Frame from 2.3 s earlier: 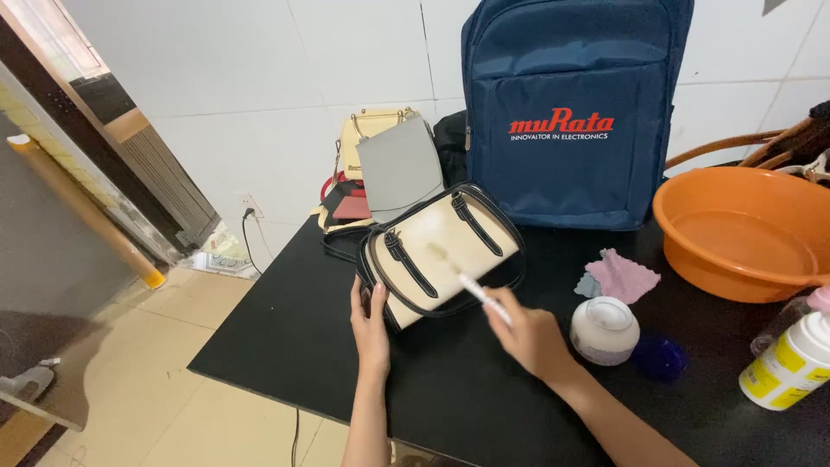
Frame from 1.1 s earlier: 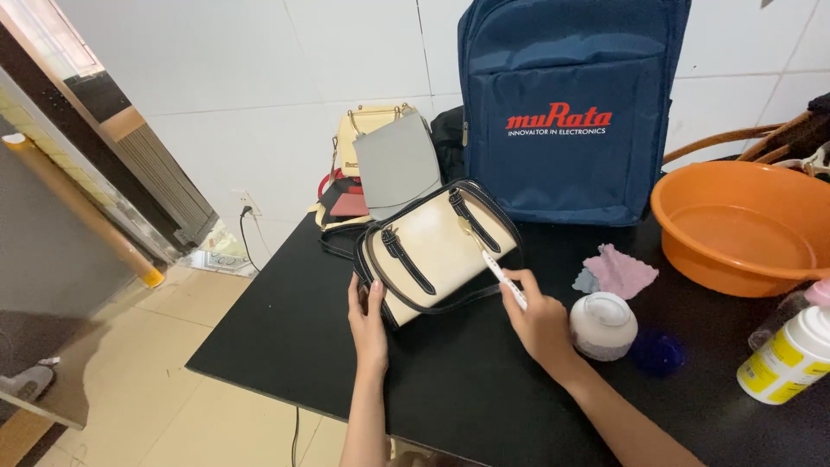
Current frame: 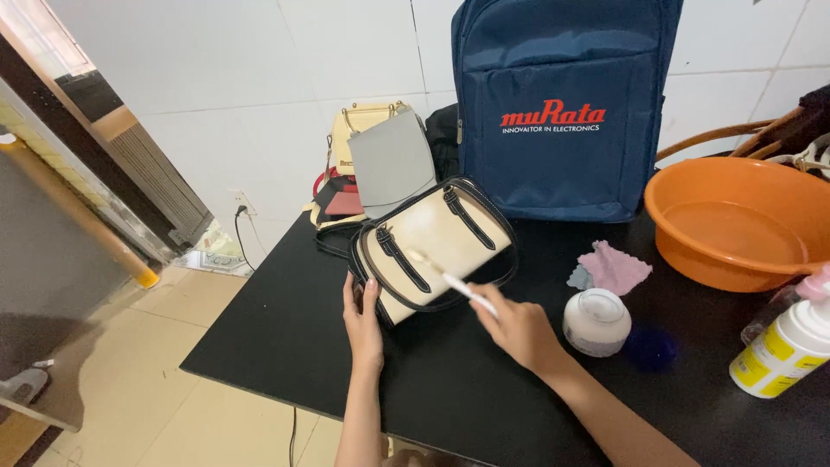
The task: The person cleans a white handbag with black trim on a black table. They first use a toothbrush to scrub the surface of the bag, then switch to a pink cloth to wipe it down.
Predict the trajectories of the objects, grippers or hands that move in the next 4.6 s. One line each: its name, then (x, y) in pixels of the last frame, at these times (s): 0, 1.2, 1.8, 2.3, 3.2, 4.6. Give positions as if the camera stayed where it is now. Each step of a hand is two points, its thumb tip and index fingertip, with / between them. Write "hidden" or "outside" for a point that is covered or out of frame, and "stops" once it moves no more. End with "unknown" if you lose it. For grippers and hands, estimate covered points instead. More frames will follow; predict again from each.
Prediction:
white toothbrush: (456, 283) (452, 283) (455, 275) (470, 267) (457, 273) (457, 263)
right hand: (476, 308)/(474, 296) (481, 313)/(472, 296) (482, 306)/(480, 291) (488, 294)/(487, 281) (487, 303)/(476, 285) (484, 300)/(475, 283)

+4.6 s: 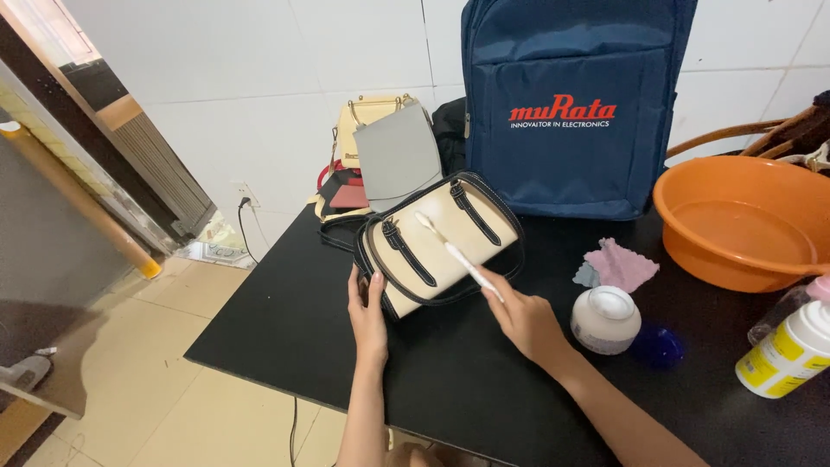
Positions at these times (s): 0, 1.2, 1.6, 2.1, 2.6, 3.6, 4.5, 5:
white toothbrush: (462, 258) (477, 254) (471, 230) (475, 248) (485, 257) (474, 261) (448, 285) (481, 265)
right hand: (488, 295)/(479, 279) (493, 291)/(486, 267) (495, 273)/(490, 250) (493, 284)/(486, 258) (504, 291)/(496, 268) (495, 300)/(489, 273) (473, 324)/(465, 302) (500, 304)/(500, 293)

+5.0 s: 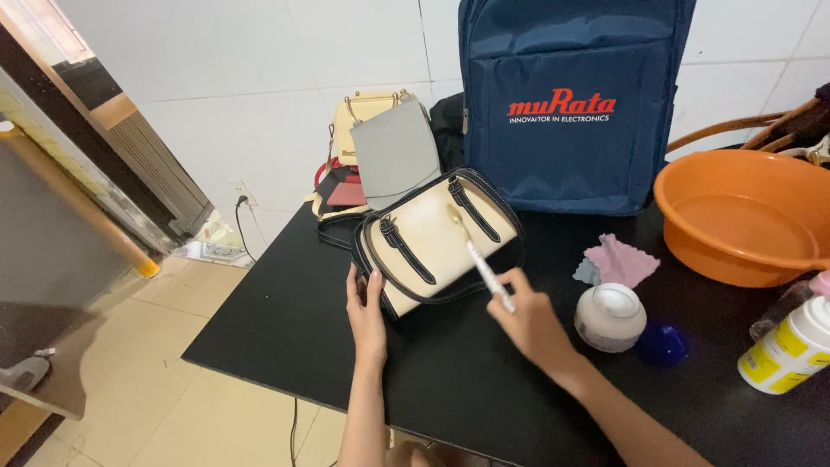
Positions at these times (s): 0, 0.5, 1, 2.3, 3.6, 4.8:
white toothbrush: (480, 262) (488, 258) (495, 255) (493, 257) (477, 277) (499, 266)
right hand: (499, 301)/(499, 290) (509, 294)/(516, 287) (517, 289)/(521, 283) (512, 295)/(516, 282) (489, 319)/(493, 310) (514, 313)/(524, 315)

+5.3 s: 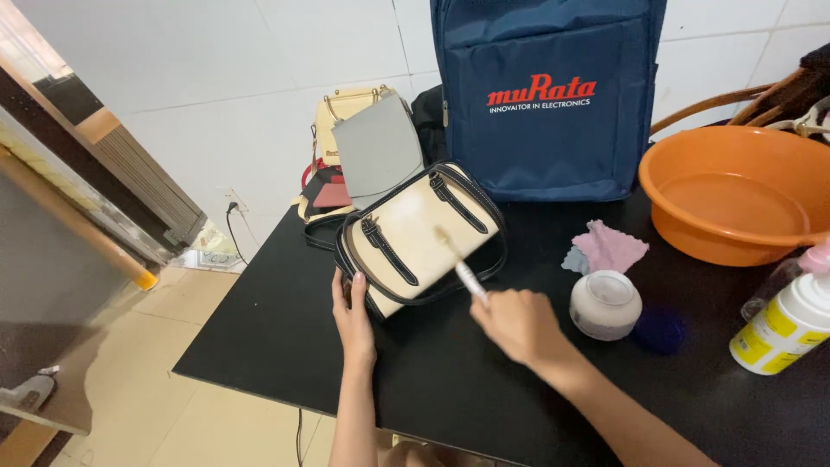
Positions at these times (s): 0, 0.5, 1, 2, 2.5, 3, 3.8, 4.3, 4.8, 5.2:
white toothbrush: (466, 272) (434, 308) (462, 291) (437, 307) (431, 317) (473, 279) (440, 307) (472, 274) (426, 322) (426, 315)
left hand: (361, 268)/(339, 262) (358, 274)/(339, 264) (359, 275)/(340, 264) (348, 278)/(337, 262) (351, 277)/(337, 261) (353, 284)/(333, 257) (353, 287)/(333, 257) (357, 289)/(330, 259) (353, 283)/(327, 260) (367, 285)/(328, 265)
right hand: (474, 304)/(500, 321) (447, 341)/(470, 362) (467, 328)/(485, 345) (449, 342)/(471, 360) (441, 355)/(468, 370) (477, 314)/(501, 336) (451, 340)/(482, 354) (477, 312)/(509, 323) (452, 348)/(477, 359) (445, 348)/(474, 363)

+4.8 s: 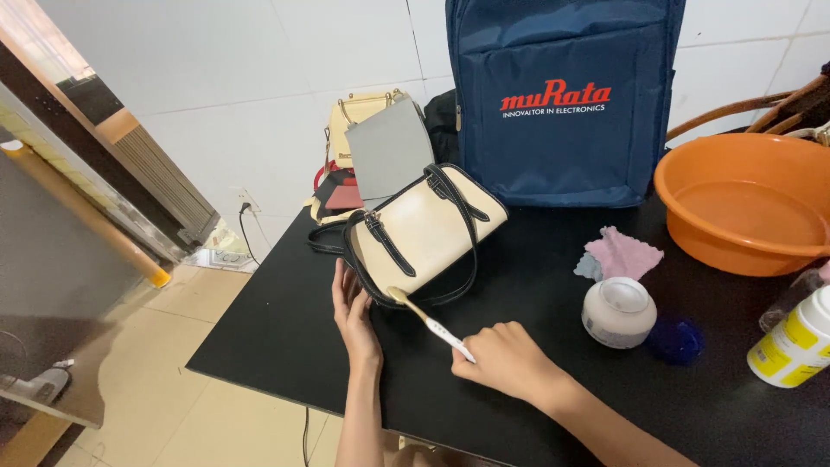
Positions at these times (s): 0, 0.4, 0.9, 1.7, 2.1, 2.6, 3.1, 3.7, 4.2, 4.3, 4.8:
white handbag with black trim: (427, 233) (428, 234) (438, 244) (440, 245) (442, 246) (435, 239) (433, 239) stops
white toothbrush: (434, 326) (435, 319) (445, 292) (444, 284) (444, 284) (435, 304) (451, 308) (481, 288) (480, 282) (484, 283) (450, 296)
left hand: (363, 285)/(338, 261) (376, 286)/(339, 266) (383, 292)/(343, 263) (389, 290)/(355, 259) (389, 293)/(356, 263) (379, 289)/(351, 266) (376, 287)/(347, 268) (376, 283)/(348, 266) (374, 282)/(352, 269) stops
right hand: (460, 352)/(485, 364) (453, 352)/(481, 367) (470, 319)/(477, 322) (468, 311)/(462, 295) (468, 311)/(460, 293) (464, 324)/(451, 317) (486, 320)/(475, 318) (506, 295)/(490, 284) (505, 291)/(491, 280) (507, 293)/(495, 281) (471, 314)/(461, 302)

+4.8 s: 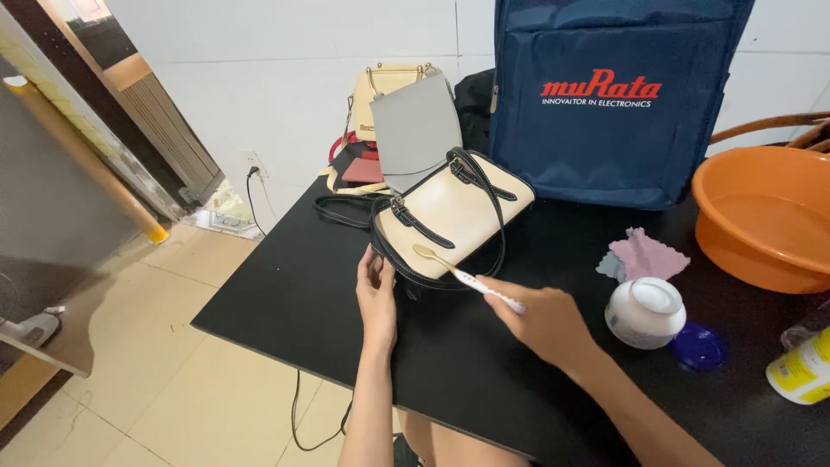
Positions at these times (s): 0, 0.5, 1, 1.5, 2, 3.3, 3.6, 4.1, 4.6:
white handbag with black trim: (451, 218) (453, 218) (453, 218) (454, 217) (449, 228) (462, 232) stops
white toothbrush: (468, 279) (493, 259) (523, 238) (480, 269) (525, 232) (553, 224) (554, 227) (550, 228) (536, 246)
left hand: (391, 255)/(371, 243) (391, 256)/(371, 244) (387, 253)/(372, 244) (406, 258)/(370, 243) (408, 274)/(356, 232) (401, 279)/(365, 231) stops
right hand: (488, 299)/(479, 286) (520, 275)/(510, 265) (544, 254)/(544, 251) (506, 293)/(495, 278) (536, 261)/(527, 238) (557, 251)/(561, 247) (561, 250)/(565, 244) (558, 257)/(560, 247) (541, 268)/(543, 257)

